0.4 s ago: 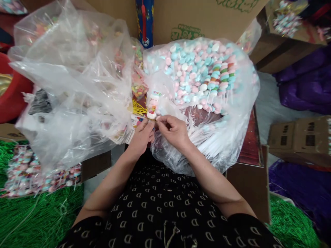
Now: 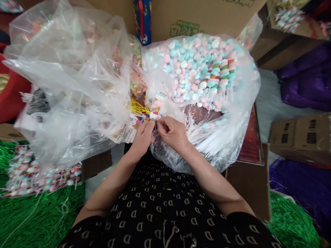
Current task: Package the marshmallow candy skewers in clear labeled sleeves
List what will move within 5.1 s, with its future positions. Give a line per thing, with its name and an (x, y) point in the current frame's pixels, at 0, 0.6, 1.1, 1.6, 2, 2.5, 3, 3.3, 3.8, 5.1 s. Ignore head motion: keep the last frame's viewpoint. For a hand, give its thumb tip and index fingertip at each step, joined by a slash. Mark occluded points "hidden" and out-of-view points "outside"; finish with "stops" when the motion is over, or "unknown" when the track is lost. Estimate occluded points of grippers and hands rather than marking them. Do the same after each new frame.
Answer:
sleeved marshmallow skewer with white end: (157, 107) (174, 122) (166, 112) (168, 112) (167, 111) (171, 127) (171, 125) (172, 125) (175, 119) (177, 116)
gold twist tie: (156, 121) (161, 142) (162, 127) (164, 126) (168, 127) (181, 113) (176, 123) (174, 132) (175, 132) (182, 133)
right hand: (158, 123)/(155, 125) (166, 137)/(158, 133) (163, 125)/(164, 131) (166, 126)/(162, 130) (170, 128)/(166, 131) (187, 115)/(180, 117) (180, 123)/(175, 123) (181, 131)/(175, 132) (174, 129)/(172, 133) (186, 133)/(182, 136)

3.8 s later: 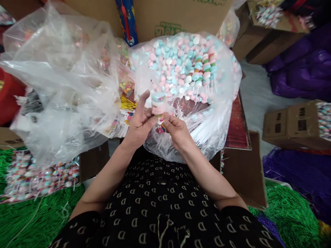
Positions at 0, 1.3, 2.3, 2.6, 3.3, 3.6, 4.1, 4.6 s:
sleeved marshmallow skewer with white end: (159, 108) (162, 107) (165, 141) (167, 137) (181, 133) (246, 156) hidden hidden
gold twist tie: (160, 121) (168, 123) (167, 121) (171, 117) (186, 126) (269, 155) hidden hidden
clear labeled sleeve: hidden hidden hidden hidden hidden hidden (144, 117) (131, 119)
left hand: (160, 117)/(150, 92) (168, 127)/(169, 125) (164, 125)/(169, 113) (166, 127)/(168, 126) (180, 138)/(177, 133) (178, 126)/(178, 122) (142, 112)/(141, 114) (126, 118)/(125, 114)
right hand: (158, 118)/(159, 123) (171, 122)/(169, 125) (167, 124)/(168, 126) (171, 121)/(171, 124) (189, 131)/(187, 129) (265, 151)/(264, 153) (267, 160)/(273, 153) (192, 135)/(184, 131)

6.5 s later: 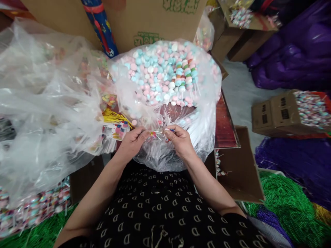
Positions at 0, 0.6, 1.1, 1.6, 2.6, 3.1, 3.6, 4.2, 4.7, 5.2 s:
clear labeled sleeve: (154, 134) (153, 128) (146, 120) (133, 118) (144, 128) (143, 132) (140, 121) (128, 115) (128, 110) (126, 111)
marshmallow skewer with blue end: (179, 75) (179, 75) (179, 75) (181, 80) (173, 127) (169, 135) (162, 129) (153, 128) (147, 128) (149, 125)
left hand: (150, 132)/(147, 139) (149, 127)/(148, 131) (131, 119)/(129, 131) (119, 114)/(123, 130) (136, 119)/(134, 132) (144, 127)/(139, 133) (127, 114)/(135, 112) (146, 113)/(150, 116) (140, 110)/(148, 112) (134, 102)/(143, 109)
right hand: (164, 129)/(166, 133) (164, 119)/(170, 133) (176, 92)/(178, 91) (185, 94)/(184, 99) (192, 133)/(192, 137) (190, 139)/(189, 143) (179, 139)/(179, 141) (174, 140)/(169, 145) (169, 145)/(162, 148) (171, 143)/(166, 139)

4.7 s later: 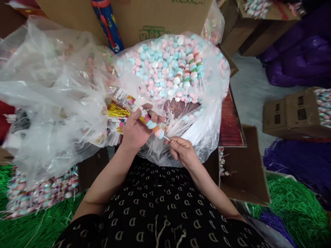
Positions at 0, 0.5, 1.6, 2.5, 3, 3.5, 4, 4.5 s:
clear labeled sleeve: (130, 104) (129, 105) (137, 112) (149, 118) (152, 107) (148, 112) (149, 111) (151, 109)
marshmallow skewer with blue end: (149, 123) (151, 120) (148, 122) (150, 119) (152, 107) (149, 112) (149, 111) (152, 111)
left hand: (142, 105)/(150, 107) (137, 96)/(146, 104) (147, 106)/(150, 109) (166, 120)/(163, 125) (166, 126)/(168, 130) (165, 131)/(160, 140) (154, 117)/(159, 120) (168, 120)/(166, 127)
right hand: (170, 141)/(163, 144) (172, 138)/(168, 135) (166, 140)/(160, 144) (164, 137)/(160, 139) (169, 136)/(164, 139) (170, 136)/(165, 139) (170, 138)/(164, 140) (166, 139)/(162, 144)

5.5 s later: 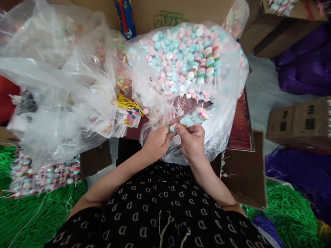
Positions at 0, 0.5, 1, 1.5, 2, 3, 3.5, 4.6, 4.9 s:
clear labeled sleeve: (190, 120) (166, 112) (106, 96) (107, 97) (109, 97) (112, 98) (115, 97) (126, 92) (127, 92)
marshmallow skewer with blue end: (189, 121) (165, 113) (107, 98) (107, 98) (109, 99) (112, 100) (115, 98) (126, 94) (127, 94)
gold twist tie: hidden hidden hidden hidden hidden (139, 96) (136, 108) (139, 118) (142, 119)
left hand: (179, 132)/(175, 134) (160, 126)/(158, 131) (115, 108)/(121, 121) (116, 108)/(121, 120) (116, 108)/(122, 119) (120, 109)/(124, 120) (123, 107)/(126, 119) (133, 110)/(134, 118) (135, 110)/(135, 118)
right hand: (174, 123)/(176, 122) (150, 116)/(154, 112) (139, 111)/(141, 110) (144, 106)/(144, 107) (138, 105)/(138, 106) (140, 100)/(139, 102) (138, 108)/(134, 106) (136, 124)/(136, 124) (144, 121)/(144, 124)

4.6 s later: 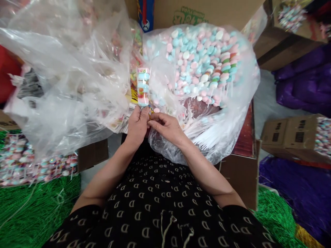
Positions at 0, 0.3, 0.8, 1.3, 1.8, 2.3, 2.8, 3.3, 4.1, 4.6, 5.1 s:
clear labeled sleeve: (143, 87) (144, 87) (162, 97) (164, 98) (180, 114) (175, 104) (174, 104) (172, 102) (178, 105) (177, 106) (173, 106)
marshmallow skewer with blue end: (143, 89) (144, 89) (161, 99) (164, 100) (179, 115) (174, 105) (173, 105) (172, 103) (177, 106) (176, 107) (173, 106)
gold twist tie: (152, 115) (154, 116) (158, 116) (160, 117) (162, 132) (166, 120) (167, 119) (165, 118) (168, 119) (168, 119) (167, 117)
right hand: (149, 122)/(147, 121) (156, 119)/(155, 122) (161, 118)/(160, 120) (162, 117)/(161, 120) (168, 128)/(162, 119) (167, 118)/(167, 124) (168, 118)/(167, 124) (168, 119)/(164, 121) (170, 122)/(168, 125) (172, 119)/(170, 124) (170, 120)/(164, 116)

